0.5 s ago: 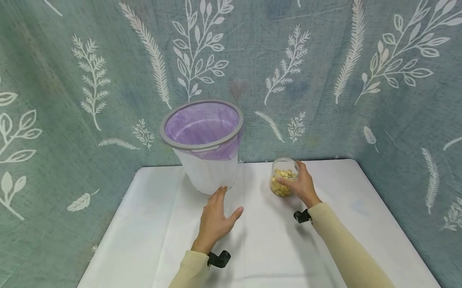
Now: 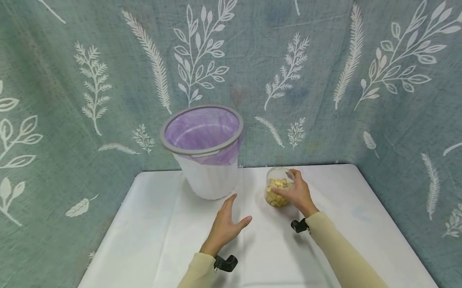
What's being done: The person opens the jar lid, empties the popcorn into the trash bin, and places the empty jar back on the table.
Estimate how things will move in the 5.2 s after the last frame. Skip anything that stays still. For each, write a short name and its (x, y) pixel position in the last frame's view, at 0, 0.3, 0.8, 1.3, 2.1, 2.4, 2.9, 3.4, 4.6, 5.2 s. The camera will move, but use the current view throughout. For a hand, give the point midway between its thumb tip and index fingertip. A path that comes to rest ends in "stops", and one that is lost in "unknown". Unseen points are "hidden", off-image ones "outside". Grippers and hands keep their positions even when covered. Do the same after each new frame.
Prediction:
clear plastic jar: (279, 190) (269, 198) (259, 203) (260, 202) (258, 200) (258, 198) (261, 193) (260, 198) (259, 198) (259, 191)
clear round jar lid: (281, 177) (271, 185) (262, 191) (262, 191) (262, 188) (262, 185) (265, 182) (266, 185) (264, 184) (264, 181)
yellow popcorn: (278, 193) (268, 201) (258, 205) (259, 204) (257, 201) (257, 199) (259, 195) (259, 199) (257, 200) (259, 193)
left hand: (235, 204) (241, 205) (248, 201) (252, 199) (252, 196) (252, 194) (254, 191) (254, 194) (253, 195) (252, 191)
right hand: (271, 179) (262, 186) (253, 191) (252, 191) (253, 187) (255, 185) stops

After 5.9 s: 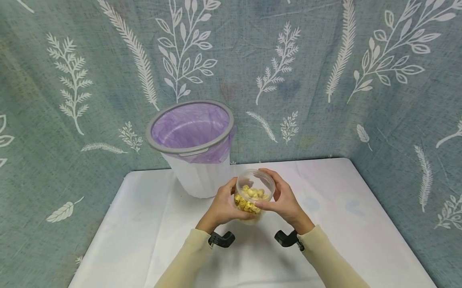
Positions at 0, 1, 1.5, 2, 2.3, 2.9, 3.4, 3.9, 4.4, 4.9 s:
clear plastic jar: (251, 199) (250, 201) (248, 200) (246, 199) (244, 200) (235, 201) (223, 206) (199, 206) (155, 193) (113, 142)
clear round jar lid: (256, 185) (278, 173) (289, 191) (288, 201) (282, 205) (282, 205) (282, 205) (282, 205) (282, 205) hidden
yellow popcorn: (249, 201) (250, 203) (248, 201) (245, 201) (243, 201) (235, 203) (223, 209) (200, 208) (157, 197) (115, 147)
left hand: (244, 197) (242, 199) (241, 198) (238, 197) (236, 198) (227, 200) (214, 204) (191, 204) (146, 190) (106, 140)
right hand: (248, 185) (271, 173) (281, 186) (282, 196) (284, 191) (256, 146) (223, 123) (209, 124) stops

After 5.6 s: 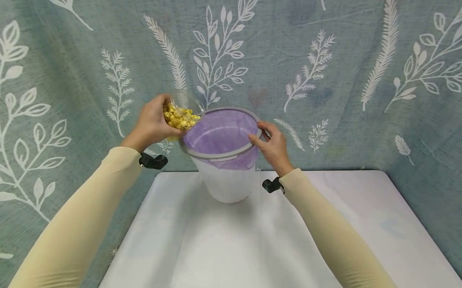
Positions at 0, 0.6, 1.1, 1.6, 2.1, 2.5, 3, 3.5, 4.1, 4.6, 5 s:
clear plastic jar: (181, 117) (190, 116) (191, 118) (193, 119) (193, 119) (193, 119) (194, 120) (195, 120) (197, 120) stops
yellow popcorn: (180, 119) (188, 120) (191, 122) (193, 124) (194, 126) (194, 125) (197, 127) stops
left hand: (171, 117) (179, 114) (180, 117) (182, 118) (183, 118) (183, 117) (184, 117) (184, 114) (185, 112) (187, 112) (191, 111)

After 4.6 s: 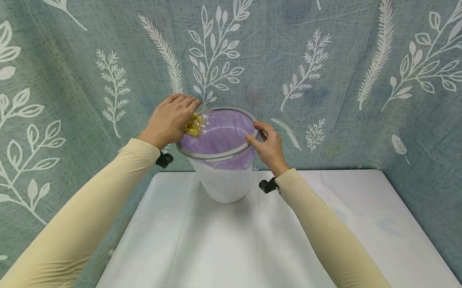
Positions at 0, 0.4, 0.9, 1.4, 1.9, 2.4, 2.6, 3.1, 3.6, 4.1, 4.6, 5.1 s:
clear plastic jar: (194, 120) (195, 120) (198, 120) (198, 121) (200, 121) (201, 122) (201, 122) (203, 122) (205, 122) (205, 122) (206, 121) (207, 115)
yellow popcorn: (193, 126) (195, 126) (197, 126) (198, 127) (200, 127) (202, 129) (202, 129) (208, 133) hidden hidden hidden hidden
left hand: (183, 112) (186, 111) (189, 112) (189, 112) (193, 111) (194, 110) (196, 110) (195, 112) (197, 111) (197, 112) (195, 118) (196, 116)

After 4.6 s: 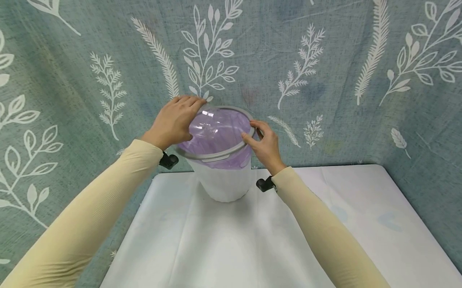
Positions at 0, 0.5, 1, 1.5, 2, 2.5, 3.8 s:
clear plastic jar: (201, 122) (202, 115) (197, 114) (193, 115) (200, 118) (218, 146) (264, 241)
left hand: (190, 118) (190, 116) (189, 114) (186, 114) (195, 116) (211, 148) (255, 242)

